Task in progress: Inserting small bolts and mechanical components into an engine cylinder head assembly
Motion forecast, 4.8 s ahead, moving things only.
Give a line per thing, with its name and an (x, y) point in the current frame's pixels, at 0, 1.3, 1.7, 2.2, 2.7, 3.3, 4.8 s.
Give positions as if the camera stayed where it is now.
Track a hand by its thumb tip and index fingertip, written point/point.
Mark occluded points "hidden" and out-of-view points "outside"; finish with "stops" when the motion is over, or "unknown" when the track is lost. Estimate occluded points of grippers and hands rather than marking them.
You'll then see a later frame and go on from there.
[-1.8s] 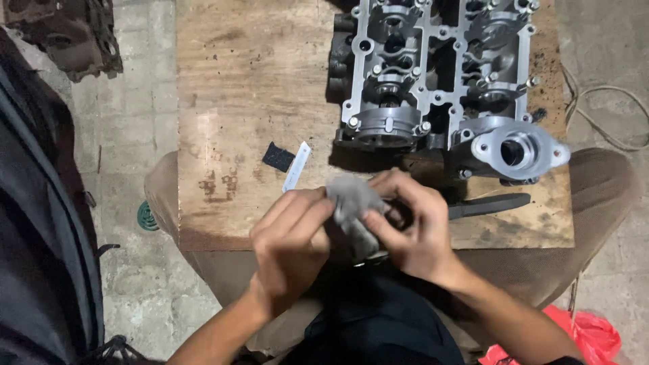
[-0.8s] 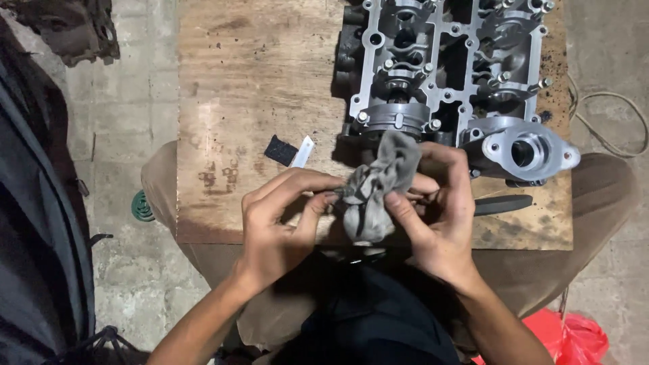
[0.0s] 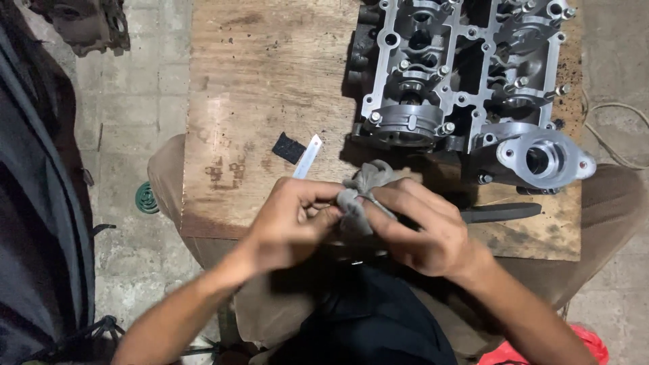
gray cloth rag: (363, 198) (359, 181) (338, 187) stops
long silver bolt: (330, 203) (335, 191) (355, 168) (385, 15) outside outside outside
left hand: (343, 207)/(355, 214) (331, 193)/(334, 181) (350, 175)/(353, 164) (395, 45)/(395, 15) outside outside outside
right hand: (373, 211)/(360, 211) (366, 211)/(368, 190) (442, 264)/(452, 273) outside outside unknown

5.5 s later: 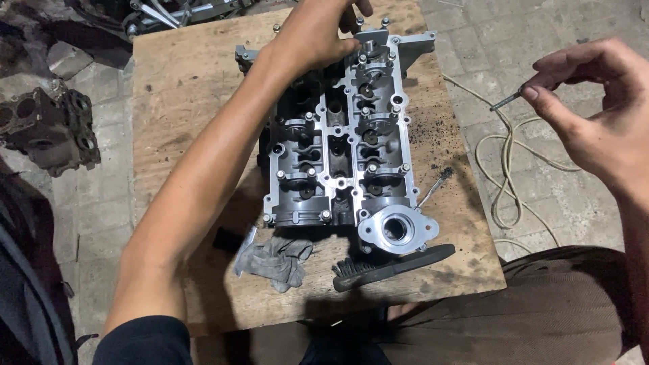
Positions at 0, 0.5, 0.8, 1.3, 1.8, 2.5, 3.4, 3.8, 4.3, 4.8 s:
long steel bolt: (508, 99) (507, 102) (507, 103) (483, 123) (364, 206) (357, 214) (352, 216) (342, 215) (361, 224) (361, 224)
left hand: (356, 46)/(362, 13) (364, 37)/(354, 17) (348, 26)/(334, 20) (314, 74)/(300, 42) (345, 296)/(336, 292) (351, 279)/(350, 277) (350, 284)/(349, 282) (348, 286)/(350, 283) (342, 295)/(341, 293) (256, 282)/(259, 273)
right hand: (525, 94)/(553, 66) (524, 97)/(551, 67) (524, 95)/(553, 67) (509, 117)/(542, 79) (382, 222)/(370, 199) (382, 222)/(367, 207) (370, 224)/(365, 202) (366, 221)/(364, 204) (407, 151)/(413, 147) (422, 180)/(430, 156)

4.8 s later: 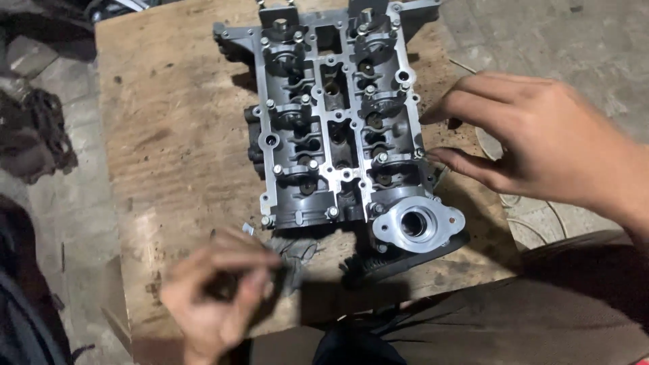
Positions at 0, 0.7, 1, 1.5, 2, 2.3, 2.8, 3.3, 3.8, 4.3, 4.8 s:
silver hex-head bolt: (266, 220) (266, 220) (272, 211) (267, 206) (271, 204) (274, 207) (270, 207) (271, 208) (272, 207) (272, 209) (267, 213)
silver hex-head bolt: (332, 212) (350, 200) (342, 200) (338, 193) (337, 194) (339, 196) (338, 197) (338, 197) (340, 196) (338, 198) (334, 196)
left hand: (266, 278)/(269, 267) (292, 236)/(260, 195) (277, 221)/(265, 207) (277, 211)/(270, 190) (273, 203)/(272, 196) (273, 204)/(275, 198) (281, 208)/(268, 196) (278, 210)/(263, 191) (270, 210)/(270, 192) (271, 208)/(272, 198) (272, 218)/(263, 199)
right hand: (442, 152)/(450, 124) (365, 215)/(356, 187) (344, 210)/(355, 189) (348, 202)/(354, 187) (346, 204)/(350, 188) (347, 204)/(352, 192) (353, 205)/(343, 189) (357, 207)/(345, 187) (347, 207)/(349, 182) (341, 205)/(352, 188) (348, 206)/(343, 188)

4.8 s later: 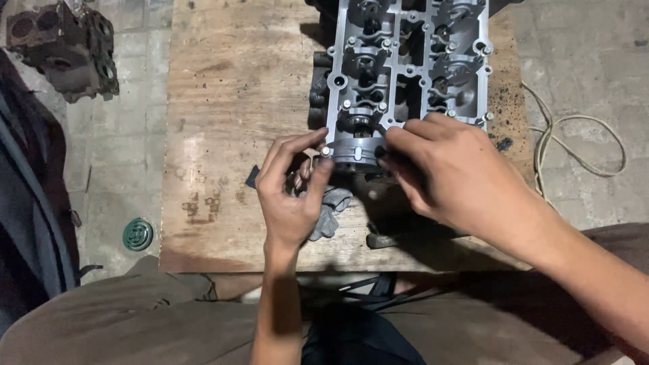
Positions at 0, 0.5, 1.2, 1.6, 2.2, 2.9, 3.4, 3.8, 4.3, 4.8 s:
silver hex-head bolt: (327, 151) (327, 149) (326, 145) (328, 146) (327, 151) (327, 150) (329, 145) (330, 144) (332, 144) (334, 139)
right hand: (400, 164)/(399, 147) (409, 170)/(399, 143) (416, 164)/(403, 149) (416, 155)/(407, 148) (390, 167)/(399, 148) (397, 167)/(392, 146) (408, 159)/(402, 134) (408, 157)/(398, 139) (415, 164)/(407, 143) (414, 158)/(412, 138)

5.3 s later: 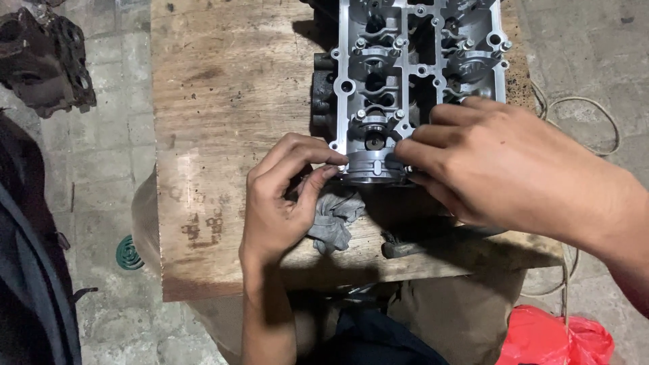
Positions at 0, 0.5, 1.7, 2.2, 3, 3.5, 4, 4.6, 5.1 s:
left hand: (334, 171)/(341, 158) (344, 173)/(338, 157) (344, 174)/(335, 161) (313, 152)/(318, 130) (294, 147)/(291, 128) (296, 146)/(296, 135) (295, 148)/(297, 138) (292, 149)/(291, 139) (325, 57)/(321, 49)
right hand: (435, 179)/(422, 153) (428, 179)/(415, 150) (431, 177)/(422, 154) (379, 170)/(382, 144) (345, 169)/(323, 146) (360, 179)/(334, 156) (343, 164)/(330, 149) (345, 168)/(323, 147) (350, 184)/(332, 169)

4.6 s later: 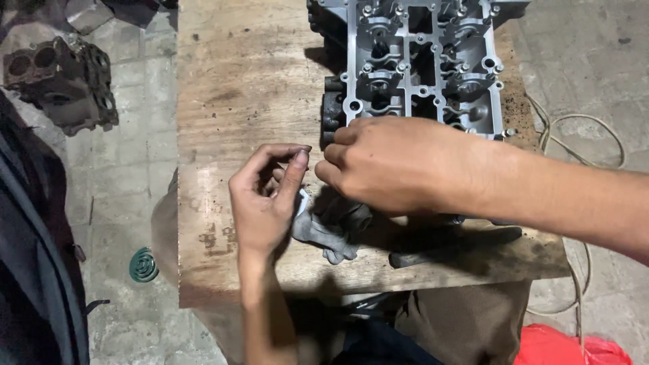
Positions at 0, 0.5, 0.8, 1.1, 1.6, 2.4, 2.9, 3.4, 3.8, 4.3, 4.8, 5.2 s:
left hand: (306, 159)/(305, 150) (334, 79)/(331, 72) (358, 74)/(356, 70) (372, 129)/(357, 115) (367, 138)/(372, 117) (371, 131)/(365, 119) (370, 126)/(372, 113) (369, 126)/(372, 120) (367, 126)/(377, 113) (372, 129)/(368, 119) (367, 125)/(374, 108) (377, 134)/(372, 106)
right hand: (353, 176)/(333, 158) (358, 191)/(342, 178) (406, 110)/(390, 95) (422, 127)/(412, 121) (406, 131)/(416, 116) (414, 128)/(417, 117) (400, 131)/(414, 117) (406, 129)/(423, 123) (397, 128)/(411, 109) (398, 126)/(409, 112) (406, 124)/(411, 116) (406, 125)/(421, 118)

